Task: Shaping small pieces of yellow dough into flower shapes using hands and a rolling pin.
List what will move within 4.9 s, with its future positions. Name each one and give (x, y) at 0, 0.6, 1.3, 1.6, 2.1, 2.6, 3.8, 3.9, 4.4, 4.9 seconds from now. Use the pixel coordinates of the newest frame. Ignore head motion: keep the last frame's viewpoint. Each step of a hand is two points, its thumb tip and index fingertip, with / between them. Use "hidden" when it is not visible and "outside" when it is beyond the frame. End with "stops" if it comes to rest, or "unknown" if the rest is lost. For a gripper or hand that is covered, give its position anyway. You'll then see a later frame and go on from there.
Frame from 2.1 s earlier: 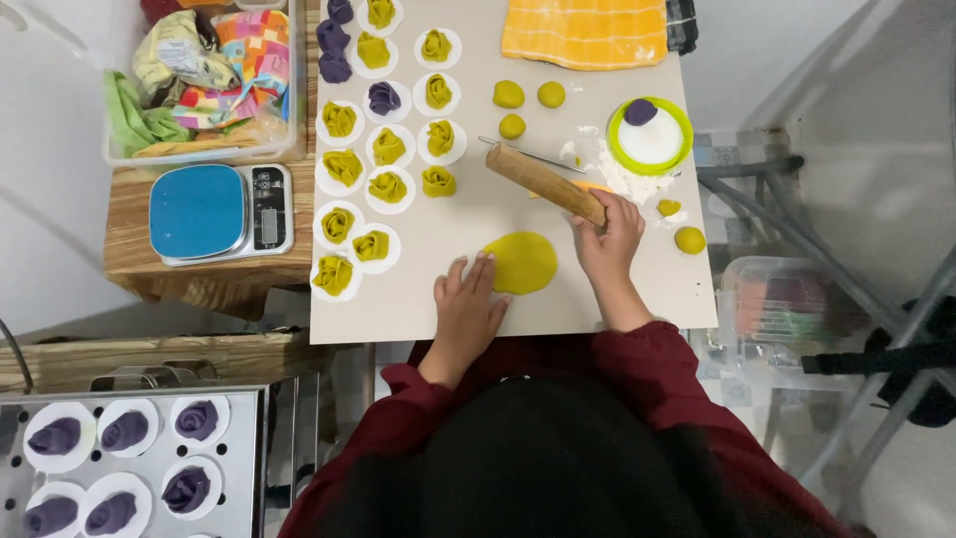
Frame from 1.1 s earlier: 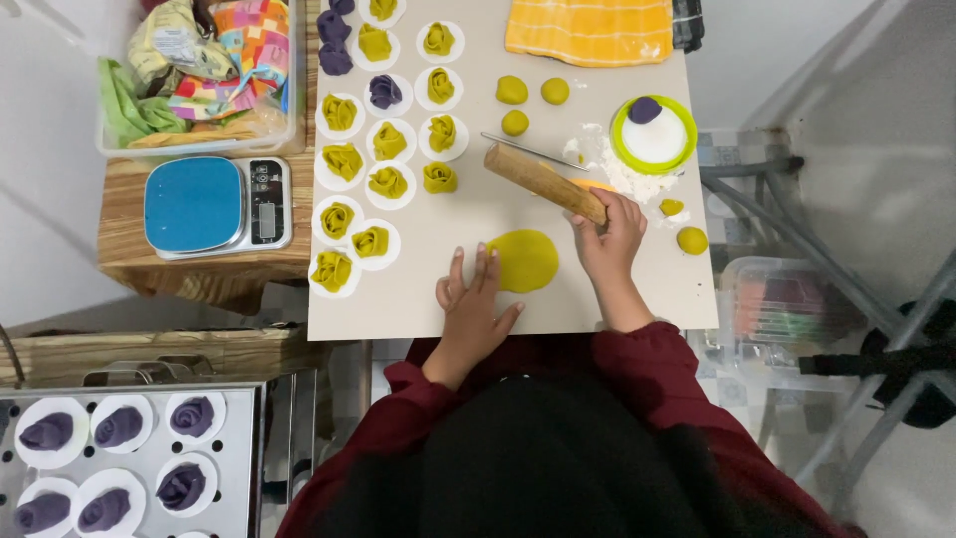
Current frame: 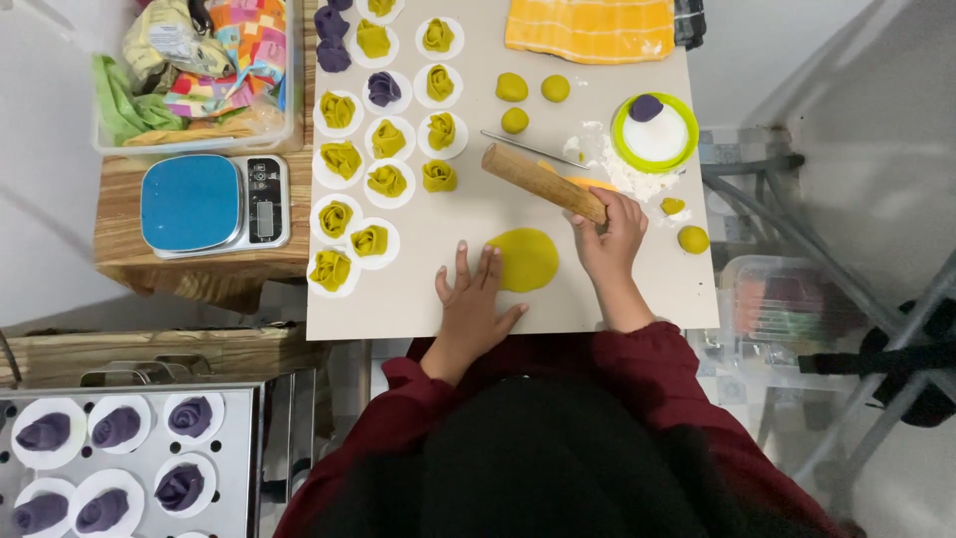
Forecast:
wooden rolling pin: (551, 187) (520, 255) (531, 277) (530, 259) (523, 232) (524, 239) (530, 254) (530, 246) (522, 230) (528, 259)
left hand: (526, 304)/(497, 251) (493, 252)/(484, 225) (511, 258)/(490, 222) (516, 231)/(484, 189) (503, 181)/(471, 145) (503, 198)/(465, 160) (523, 237)/(481, 186) (521, 223)/(477, 174) (505, 182)/(463, 141) (517, 245)/(475, 197)
right hand: (569, 213)/(591, 192) (540, 259)/(547, 235) (546, 283)/(555, 257) (565, 244)/(561, 214) (552, 194)/(561, 160) (548, 210)/(558, 182) (556, 237)/(564, 203) (559, 224)/(560, 192) (550, 191)/(565, 155) (558, 249)/(563, 213)

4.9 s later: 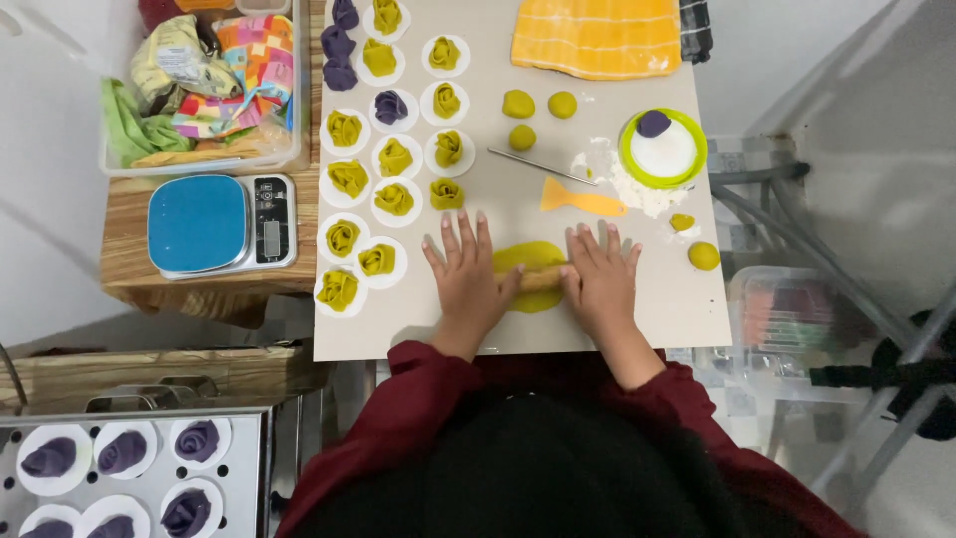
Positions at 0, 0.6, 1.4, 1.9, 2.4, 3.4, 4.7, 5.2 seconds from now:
wooden rolling pin: (535, 279) (535, 287) (535, 253) (534, 289) (537, 294) (536, 251) (528, 267) (529, 264)
left hand: (524, 266)/(480, 218) (529, 286)/(489, 233) (518, 220)/(473, 177) (530, 296)/(488, 243) (530, 309)/(491, 255) (522, 217)/(480, 173) (512, 244)/(478, 195) (512, 237)/(479, 193)
right hand: (564, 268)/(569, 232) (575, 271)/(578, 242) (557, 209)/(581, 170) (565, 282)/(576, 241) (563, 291)/(585, 251) (553, 215)/(578, 175) (553, 230)/(558, 205) (547, 233)/(553, 211)

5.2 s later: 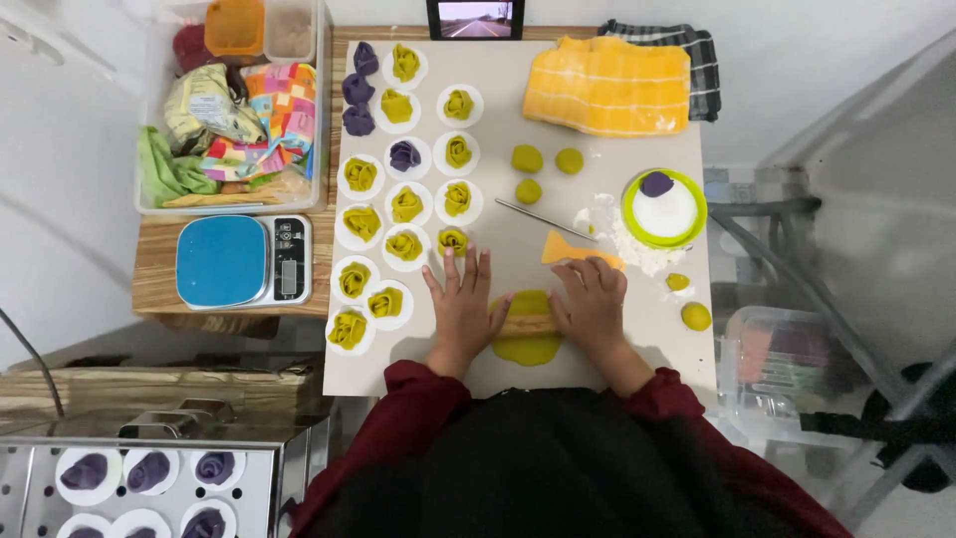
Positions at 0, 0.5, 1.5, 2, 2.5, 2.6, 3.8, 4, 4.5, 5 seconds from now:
wooden rolling pin: (527, 324) (533, 324) (532, 303) (534, 294) (542, 291) (546, 290) (599, 97) stops
left hand: (513, 294)/(485, 251) (534, 311)/(498, 260) (520, 274)/(494, 231) (525, 288)/(501, 239) (511, 321)/(511, 287) (514, 321)/(512, 285) (519, 313)/(513, 287) (515, 308)/(514, 293) (513, 302)/(511, 296) (516, 308)/(512, 305)
right hand: (547, 291)/(554, 269) (552, 296)/(556, 259) (554, 279)/(552, 261) (554, 273)/(552, 243) (566, 305)/(565, 277) (570, 303)/(570, 277) (589, 170)/(601, 134) (529, 291)/(526, 269) (527, 294)/(525, 282) (529, 297)/(532, 301)

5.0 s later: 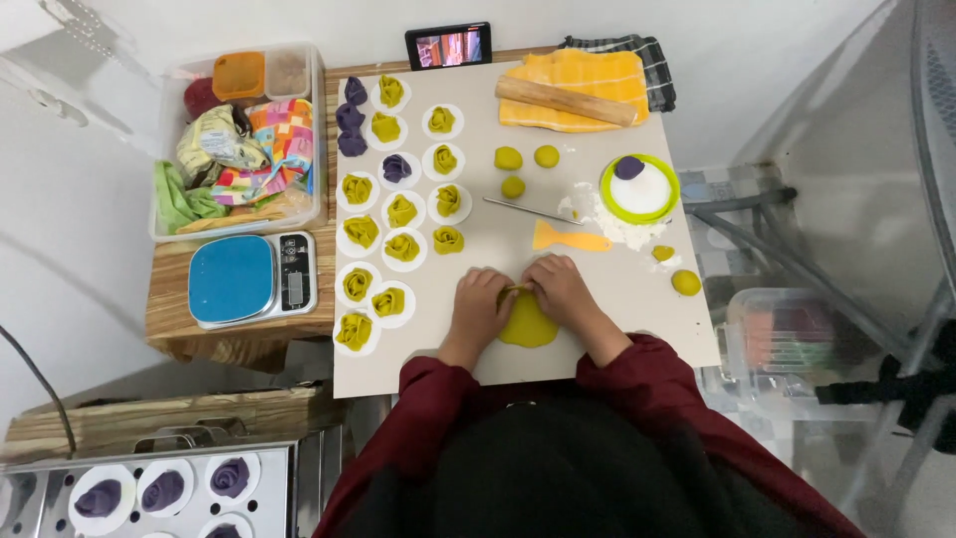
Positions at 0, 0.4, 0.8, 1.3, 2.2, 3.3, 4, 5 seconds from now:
flat yellow dough sheet: (527, 315) (527, 318) (527, 318) (525, 319) (526, 320) (517, 360) (524, 301) (526, 308)
left hand: (514, 290)/(509, 288) (516, 297)/(512, 295) (517, 301)/(515, 303) (518, 305)/(514, 306) (519, 306)/(515, 313) (486, 302)/(512, 289) (499, 296)/(485, 272) (501, 297)/(498, 293)
right hand: (525, 281)/(529, 286) (526, 291)/(528, 289) (529, 293)/(530, 279) (527, 298)/(527, 286) (527, 308)/(527, 283) (531, 350)/(526, 346) (556, 294)/(558, 277) (545, 275)/(538, 275)

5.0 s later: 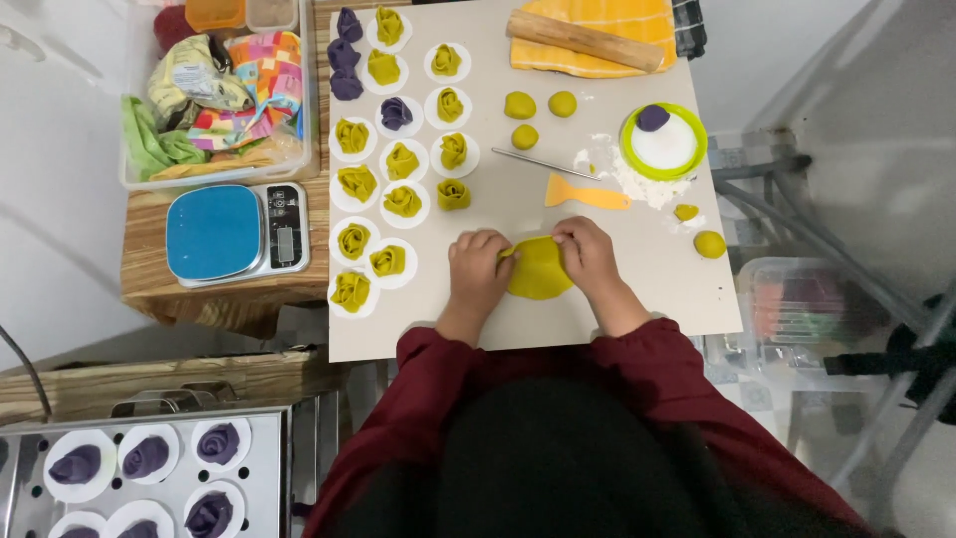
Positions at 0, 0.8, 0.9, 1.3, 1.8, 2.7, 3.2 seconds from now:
left hand: (511, 255)/(508, 250) (518, 254)/(517, 259) (506, 249)/(511, 252) (503, 247)/(512, 240) (508, 255)/(515, 237) (504, 252)/(505, 232) (549, 276)/(530, 230)
right hand: (561, 231)/(553, 231) (556, 233)/(559, 233) (556, 235)/(556, 236) (539, 249)/(544, 262) (554, 232)/(546, 224) stops

